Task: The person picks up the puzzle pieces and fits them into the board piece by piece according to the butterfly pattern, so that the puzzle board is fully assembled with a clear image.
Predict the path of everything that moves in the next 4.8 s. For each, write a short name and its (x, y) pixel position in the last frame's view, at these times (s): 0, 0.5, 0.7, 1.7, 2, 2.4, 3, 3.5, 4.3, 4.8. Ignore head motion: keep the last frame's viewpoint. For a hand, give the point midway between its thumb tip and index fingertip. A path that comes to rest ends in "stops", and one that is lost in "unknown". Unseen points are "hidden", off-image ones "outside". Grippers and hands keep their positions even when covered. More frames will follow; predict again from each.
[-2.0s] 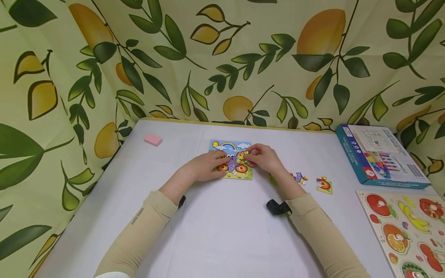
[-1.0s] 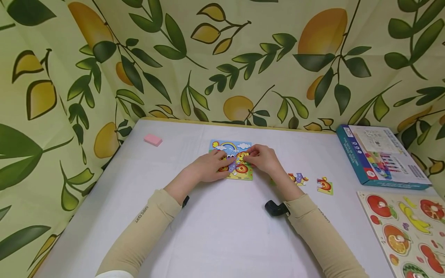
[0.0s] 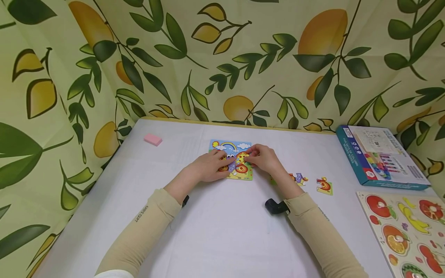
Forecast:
green corner puzzle piece: (272, 181) (272, 181) (272, 181) (276, 178) (276, 178) (264, 174) (220, 166) stops
left hand: (235, 167) (235, 167) (235, 167) (233, 166) (230, 165) (212, 170) (210, 174) unknown
right hand: (248, 156) (248, 155) (249, 156) (281, 176) (283, 180) (268, 171) (226, 163) (222, 164) stops

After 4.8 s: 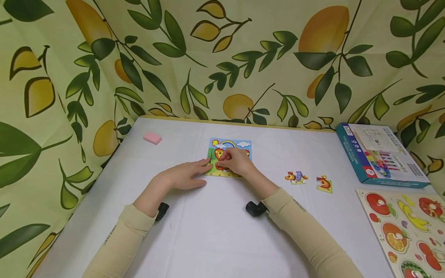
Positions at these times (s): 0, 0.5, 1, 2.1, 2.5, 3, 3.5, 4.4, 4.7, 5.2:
purple butterfly body puzzle piece: (296, 177) (296, 177) (296, 177) (296, 177) (296, 176) (290, 175) (230, 166) stops
right hand: (221, 163) (220, 163) (221, 163) (235, 161) (297, 174) (295, 174) (240, 162) (233, 162) stops

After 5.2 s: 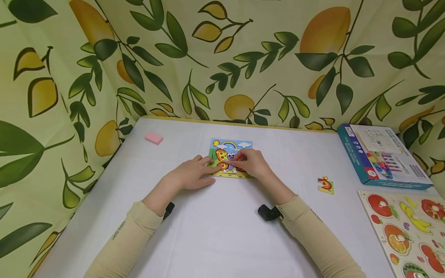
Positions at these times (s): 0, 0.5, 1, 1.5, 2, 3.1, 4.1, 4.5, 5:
orange wing corner puzzle piece: (325, 185) (325, 185) (325, 185) (325, 185) (325, 185) hidden (253, 169) (243, 167) (243, 168)
left hand: (219, 175) (219, 176) (219, 175) (219, 175) (221, 174) (226, 178) (229, 178) (231, 180) (236, 183)

